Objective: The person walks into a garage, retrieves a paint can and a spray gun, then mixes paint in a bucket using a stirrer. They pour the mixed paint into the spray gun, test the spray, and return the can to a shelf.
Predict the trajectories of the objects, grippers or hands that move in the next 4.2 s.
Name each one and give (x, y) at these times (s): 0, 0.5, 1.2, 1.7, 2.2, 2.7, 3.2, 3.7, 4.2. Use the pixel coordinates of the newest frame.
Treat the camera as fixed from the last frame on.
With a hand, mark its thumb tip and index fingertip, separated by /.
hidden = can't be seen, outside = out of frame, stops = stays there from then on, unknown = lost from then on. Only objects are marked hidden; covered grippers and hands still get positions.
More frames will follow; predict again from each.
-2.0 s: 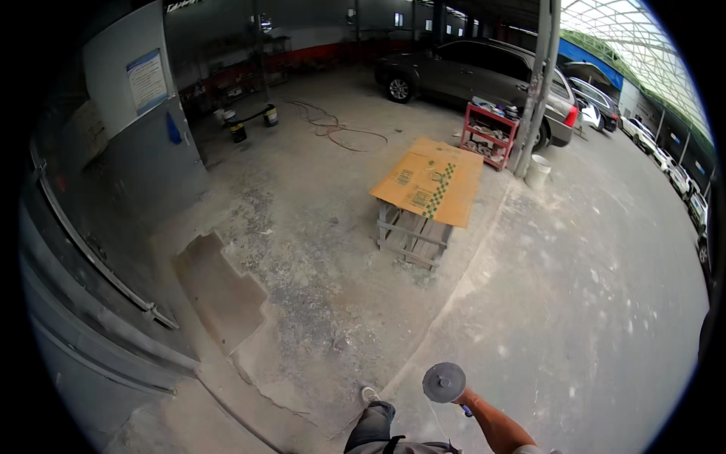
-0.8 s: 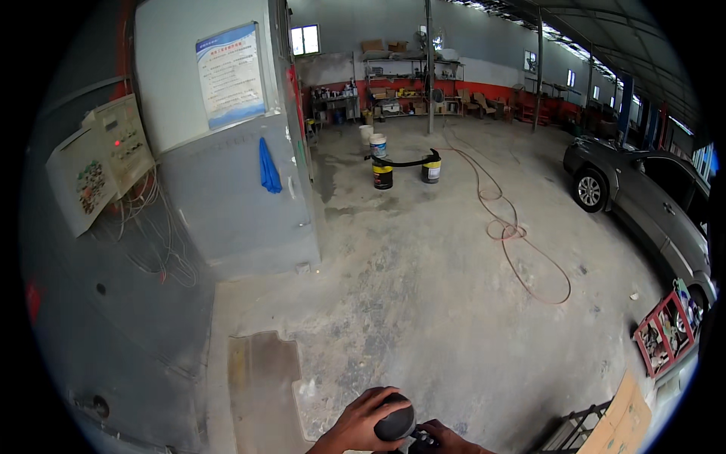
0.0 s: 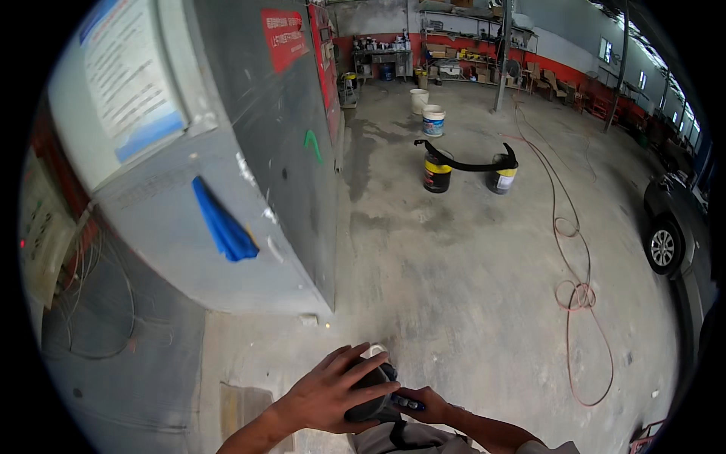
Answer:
blue spray gun with grey cup: (392, 397) (378, 200) (367, 111) (373, 89) (374, 75) (386, 64) (393, 56) (394, 52) (392, 49)
round grey spray cup lid: (366, 387) (363, 164) (355, 93) (366, 64) (349, 68) (357, 61) (360, 59) (363, 54) (369, 53)
left hand: (375, 418)/(396, 386) (371, 149)/(377, 133) (358, 84)/(363, 74) (368, 64)/(365, 63) (342, 66)/(349, 68) (350, 60)/(357, 61) (356, 57)/(360, 59) (358, 52)/(363, 54) (365, 52)/(369, 53)
right hand: (397, 410)/(388, 388) (375, 206)/(372, 197) (373, 114)/(369, 109) (376, 91)/(377, 89) (378, 76)/(377, 75) (386, 66)/(387, 65) (394, 58)/(396, 57) (394, 54)/(396, 54) (393, 52)/(394, 50)

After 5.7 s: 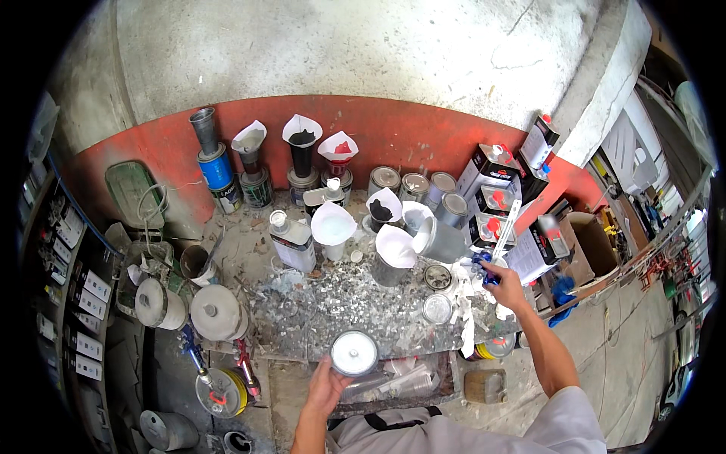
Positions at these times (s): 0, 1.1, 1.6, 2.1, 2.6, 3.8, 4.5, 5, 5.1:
blue spray gun with grey cup: (457, 250) (442, 227) (434, 222) (435, 213) (429, 209) (432, 232) (433, 253) (363, 368) (332, 395)
round grey spray cup lid: (354, 353) (354, 357) (353, 359) (355, 358) (351, 355) (343, 361) (341, 376) (316, 445) outside
left hand: (326, 357)/(339, 352) (327, 361)/(337, 353) (325, 362)/(335, 355) (329, 363)/(338, 355) (326, 360)/(336, 352) (317, 366)/(327, 357) (318, 382)/(327, 375) outside/(312, 451) outside
right hand: (487, 288)/(483, 265) (496, 247)/(477, 228) (488, 232)/(465, 219) (492, 222)/(465, 209) (489, 215)/(464, 203) (487, 252)/(468, 231) (451, 300)/(454, 285) (385, 387)/(389, 382) (363, 408)/(368, 403)

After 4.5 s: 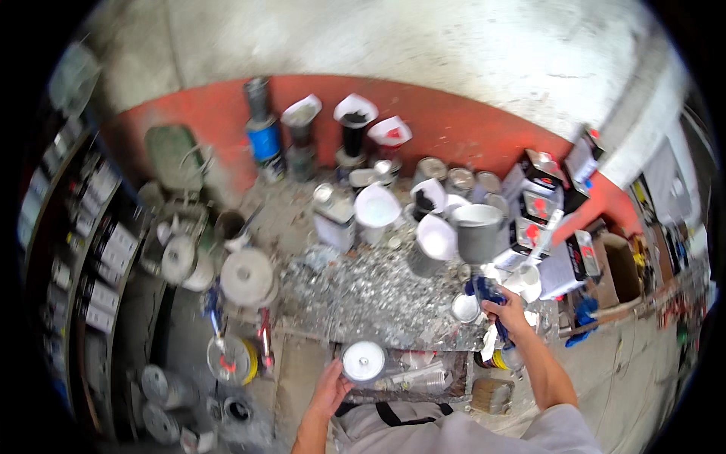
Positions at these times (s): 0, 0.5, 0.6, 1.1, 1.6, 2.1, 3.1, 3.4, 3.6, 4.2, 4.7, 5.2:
blue spray gun with grey cup: (478, 257) (386, 359) (347, 381) (245, 414) (266, 424) (281, 430) (268, 432) stops
round grey spray cup lid: (363, 361) (319, 424) (306, 436) outside (261, 443) (241, 436) (237, 413) stops
left hand: (339, 362)/(350, 357) (305, 440)/(313, 430) (297, 453)/(302, 443) outside (266, 451)/(266, 448) (245, 444)/(246, 442) (236, 416)/(231, 416) stops
right hand: (485, 305)/(490, 291) (403, 379)/(408, 375) (376, 396)/(382, 392) (274, 416)/(277, 413) (283, 419)/(283, 418) (297, 428)/(299, 428) (233, 401)/(233, 399) stops

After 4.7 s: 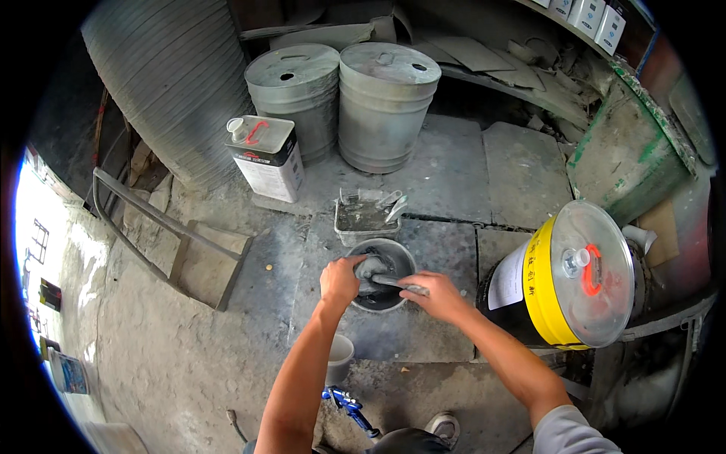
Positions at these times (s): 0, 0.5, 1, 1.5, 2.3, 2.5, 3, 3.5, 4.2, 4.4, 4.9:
grey paintbrush: (391, 283) (393, 274) (392, 273) (398, 284) (389, 288) (395, 275) (387, 291) (384, 282) (390, 289) (392, 275) (412, 282)
right hand: (404, 289)/(406, 284) (405, 274)/(401, 270) (409, 271)/(404, 270) (413, 273)/(409, 279) (408, 280)/(402, 287) (402, 279)/(401, 274) (399, 299)/(394, 288) (407, 276)/(398, 281) (402, 280)/(398, 284) (413, 269)/(404, 272) (427, 282)/(422, 282)

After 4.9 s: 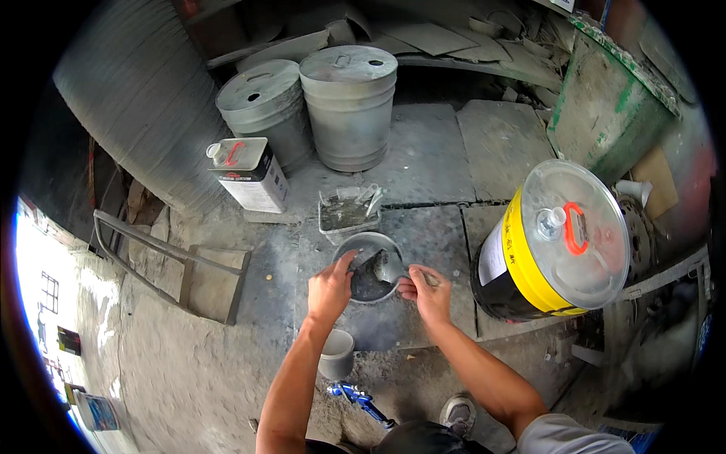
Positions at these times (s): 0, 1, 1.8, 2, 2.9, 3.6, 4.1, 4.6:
blue spray gun with grey cup: (337, 373) (337, 373) (339, 371) (320, 369) (326, 310) (304, 292) (300, 280) (309, 281)
round grey spray cup lid: (348, 268) (299, 305) (304, 310) stops
grey paintbrush: (398, 270) (383, 280) (393, 270) (397, 268) (376, 264) (388, 268) (373, 270) (369, 265)
left hand: (347, 275)/(352, 253) (297, 315)/(295, 312) (372, 405)/(370, 405) (340, 404)/(337, 399) (314, 352)/(300, 359) (276, 335)/(266, 332) (275, 326)/(265, 322) (279, 331)/(271, 326)
right hand: (412, 268)/(409, 268) (390, 282)/(389, 274) (398, 271)/(401, 267) (396, 271)/(400, 267) (392, 258)/(389, 259) (411, 259)/(405, 258) (382, 273)/(383, 266) (377, 259)/(376, 262)

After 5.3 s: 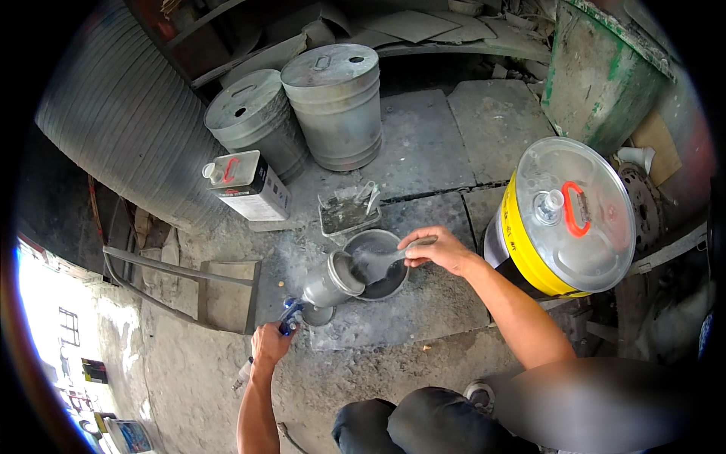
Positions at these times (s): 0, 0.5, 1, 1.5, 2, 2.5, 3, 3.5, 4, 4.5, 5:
blue spray gun with grey cup: (315, 293) (315, 288) (326, 294) (326, 296) (326, 296) (324, 291) (309, 292) (318, 286) (307, 284) (302, 271) (309, 285)
grey paintbrush: (388, 259) (395, 268) (366, 268) (370, 281) (357, 283) (351, 277) (363, 272) (349, 265) (386, 258) (387, 270) (371, 264)
left hand: (298, 328)/(283, 334) (285, 333)/(279, 328) (306, 328)/(293, 332) (310, 331)/(296, 336) (309, 330)/(296, 333) (308, 327)/(294, 333) (282, 336)/(281, 332) (307, 321)/(295, 327) (279, 331)/(272, 325) (261, 315)/(254, 308) (272, 329)/(269, 322)
right hand: (407, 251)/(402, 250) (410, 255)/(410, 256) (371, 279)/(371, 262) (375, 287)/(374, 275) (359, 279)/(365, 277) (359, 278)/(361, 272) (377, 256)/(381, 254) (360, 270)/(357, 266) (399, 260)/(403, 258) (397, 279)/(402, 276) (390, 259)/(386, 258)

